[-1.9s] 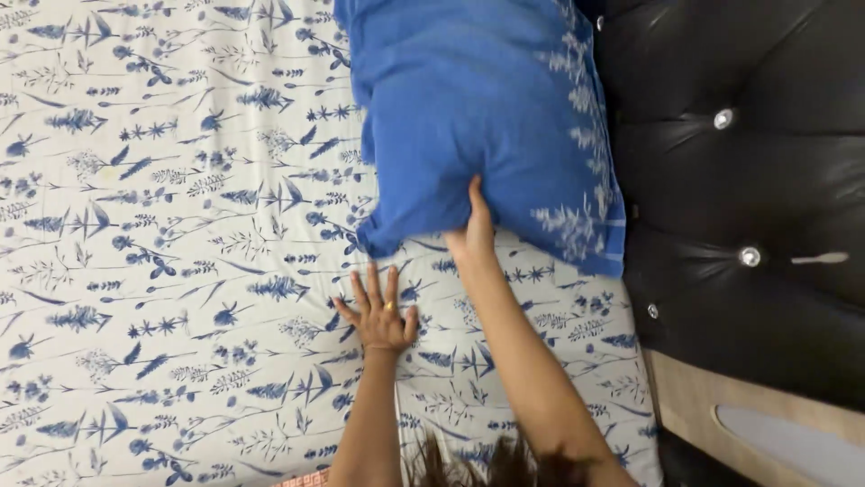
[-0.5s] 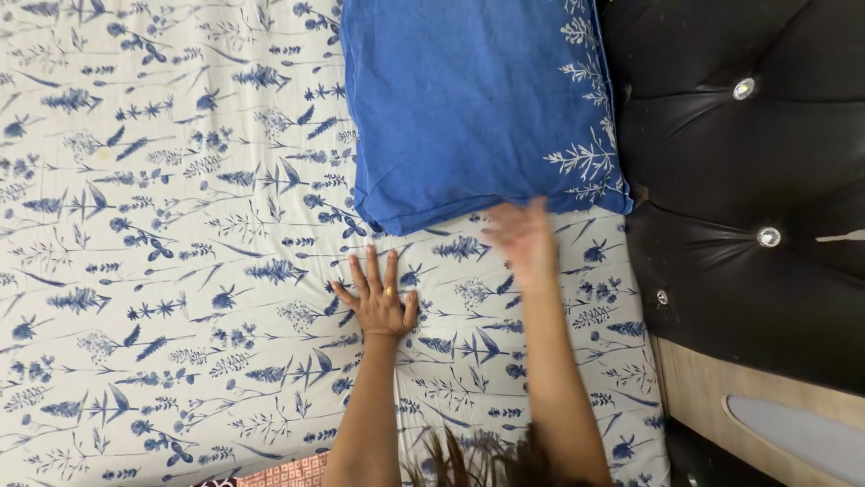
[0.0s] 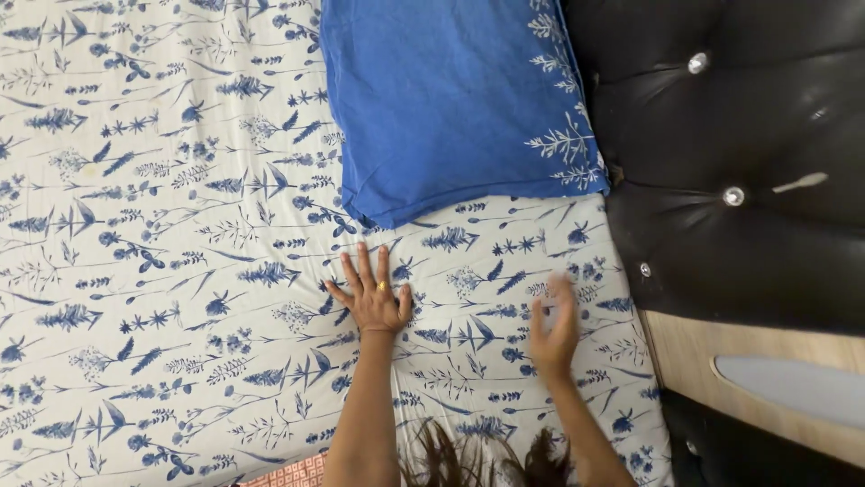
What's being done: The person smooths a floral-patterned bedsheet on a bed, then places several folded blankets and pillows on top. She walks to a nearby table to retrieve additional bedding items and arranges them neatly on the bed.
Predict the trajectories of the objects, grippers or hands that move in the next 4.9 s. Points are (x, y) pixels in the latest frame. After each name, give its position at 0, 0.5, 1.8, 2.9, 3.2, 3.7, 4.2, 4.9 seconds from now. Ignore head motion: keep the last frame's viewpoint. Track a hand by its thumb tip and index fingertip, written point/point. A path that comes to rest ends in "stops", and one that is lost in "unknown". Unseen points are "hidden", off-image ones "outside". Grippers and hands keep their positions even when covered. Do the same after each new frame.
red and peach patchwork pillow: (286, 475) (286, 475) (286, 475) (286, 475) (286, 475) outside outside outside
left hand: (403, 281)/(382, 245) (402, 286)/(382, 250) outside outside outside outside outside outside
right hand: (536, 304)/(556, 282) (475, 407)/(481, 367) (476, 419)/(482, 375) outside outside outside outside outside

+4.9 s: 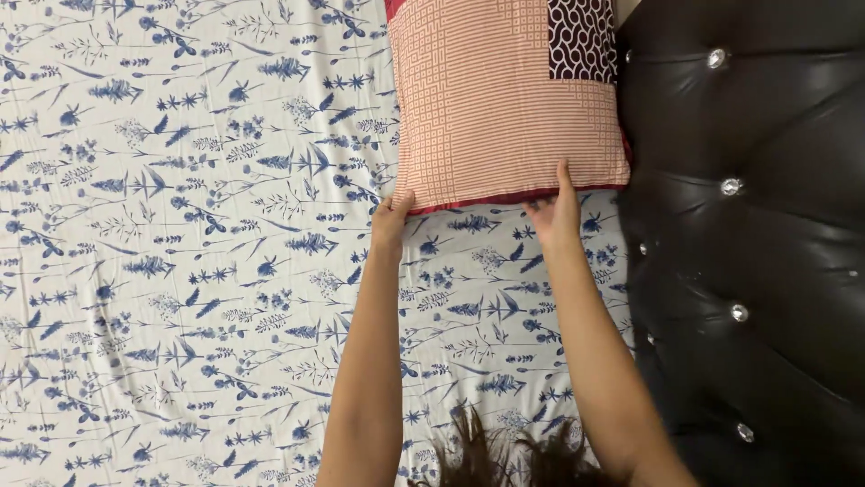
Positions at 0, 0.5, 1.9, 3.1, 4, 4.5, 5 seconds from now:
red and peach patchwork pillow: (507, 61) (505, 42) (477, 328) hidden hidden hidden hidden
left hand: (410, 195)/(410, 196) (416, 193)/(419, 194) outside unknown
right hand: (560, 166)/(556, 172) (554, 149)/(561, 153) outside unknown

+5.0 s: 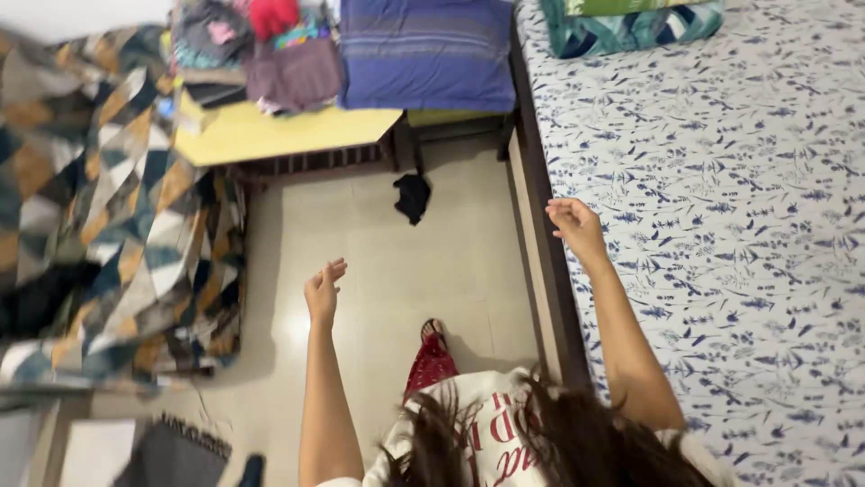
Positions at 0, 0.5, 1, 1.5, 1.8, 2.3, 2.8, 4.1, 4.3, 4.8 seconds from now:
purple-blue striped pillow: (426, 43) (426, 43) (426, 43) (422, 82) (417, 78) (405, 51) outside (471, 325) (479, 381) (481, 426)
left hand: (325, 256)/(340, 254) (358, 146)/(366, 154) (386, 124)/(376, 127) (409, 131)/(401, 132) (398, 155)/(389, 157) (398, 113)/(402, 135) (338, 88)/(357, 110) (441, 381)/(445, 386) (474, 419)/(480, 437) (479, 439)/(498, 463)
right hand: (551, 203)/(549, 197) (540, 141)/(540, 140) (497, 108)/(501, 110) (479, 119)/(511, 118) (471, 102)/(489, 116) (439, 39)/(440, 45) outside (461, 433)/(503, 445) (441, 460)/(481, 482) (413, 461)/outside

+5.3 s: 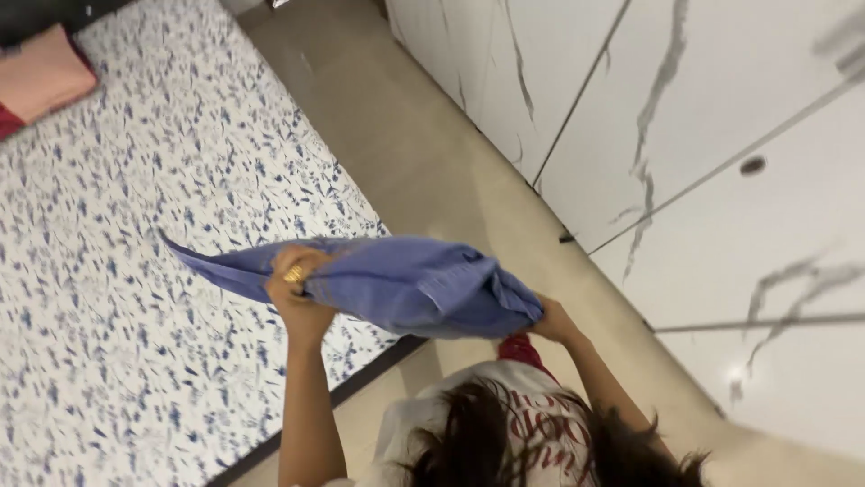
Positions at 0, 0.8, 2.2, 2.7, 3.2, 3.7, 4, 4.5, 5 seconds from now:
purple-blue striped pillow: (378, 281) (395, 86) outside outside outside (133, 13) (142, 28) (135, 20) (124, 20)
left hand: (344, 263)/(335, 261) (325, 110)/(304, 102) (194, 13)/(208, 33) outside outside (176, 14)/(184, 35) (183, 36)/(192, 54) (155, 24)/(173, 44) (160, 30)/(176, 54)
right hand: (516, 333)/(517, 294) (469, 82)/(467, 72) outside outside outside outside (145, 3)/outside outside outside

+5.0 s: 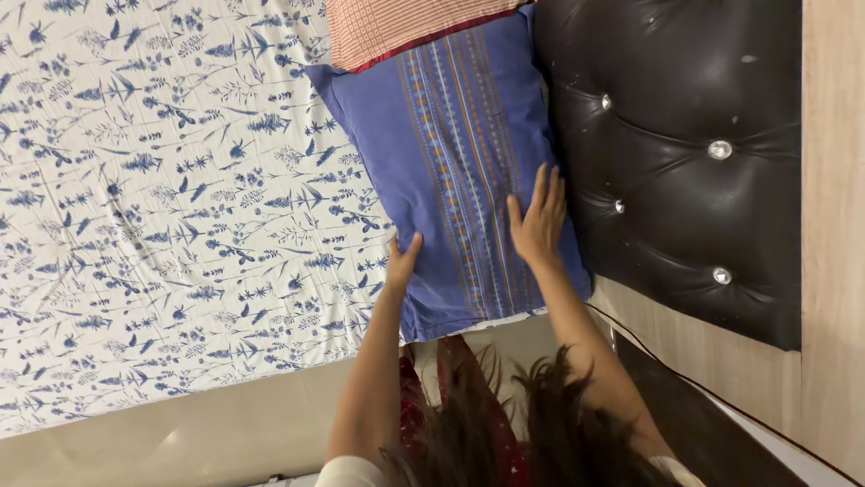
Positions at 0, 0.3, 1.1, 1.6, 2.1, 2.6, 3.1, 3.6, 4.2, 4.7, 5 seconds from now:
purple-blue striped pillow: (457, 176) (454, 176) (462, 185) (455, 188) (454, 190) (458, 228) (458, 228) (458, 228) hidden hidden hidden
left hand: (418, 236)/(400, 228) (430, 285)/(411, 286) (429, 275)/(451, 228) (435, 249)/(387, 209) (431, 264)/(390, 238) (400, 351)/(394, 342) (224, 469)/(223, 452) outside outside outside outside
right hand: (510, 198)/(547, 165) (526, 242)/(560, 224) (472, 231)/(482, 193) (523, 147)/(538, 143) (501, 170)/(530, 140) (448, 312)/(444, 271) (336, 471)/(338, 443) outside outside outside outside

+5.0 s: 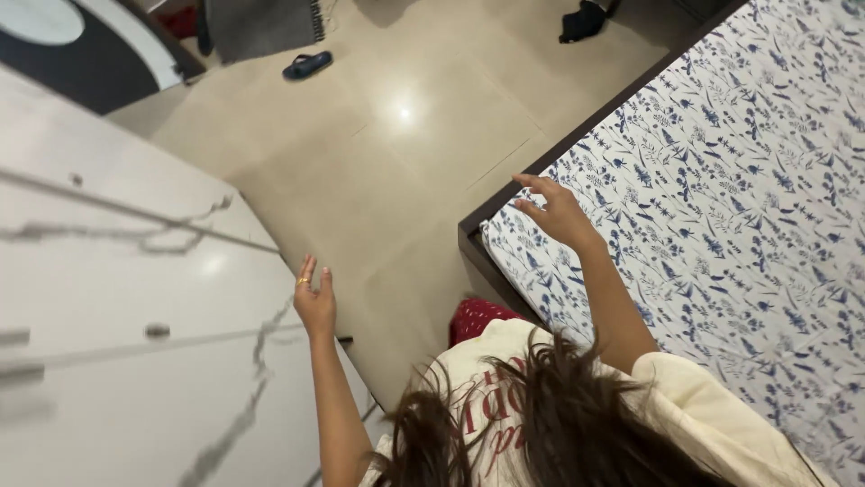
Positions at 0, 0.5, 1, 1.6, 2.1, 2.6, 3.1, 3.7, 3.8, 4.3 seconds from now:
small black cloth: (582, 23) (582, 23) (582, 23) (582, 23) (582, 23) (582, 23) (586, 7) outside outside outside
left hand: (325, 268)/(314, 256) (314, 116)/(312, 111) outside/(412, 16) outside outside outside outside outside outside outside
right hand: (516, 204)/(516, 176) (476, 68)/(478, 48) outside (581, 14)/(594, 16) (576, 47)/(579, 47) (569, 75)/(574, 74) (568, 70)/(571, 72) (585, 24)/(577, 28) (594, 18)/(586, 23) outside

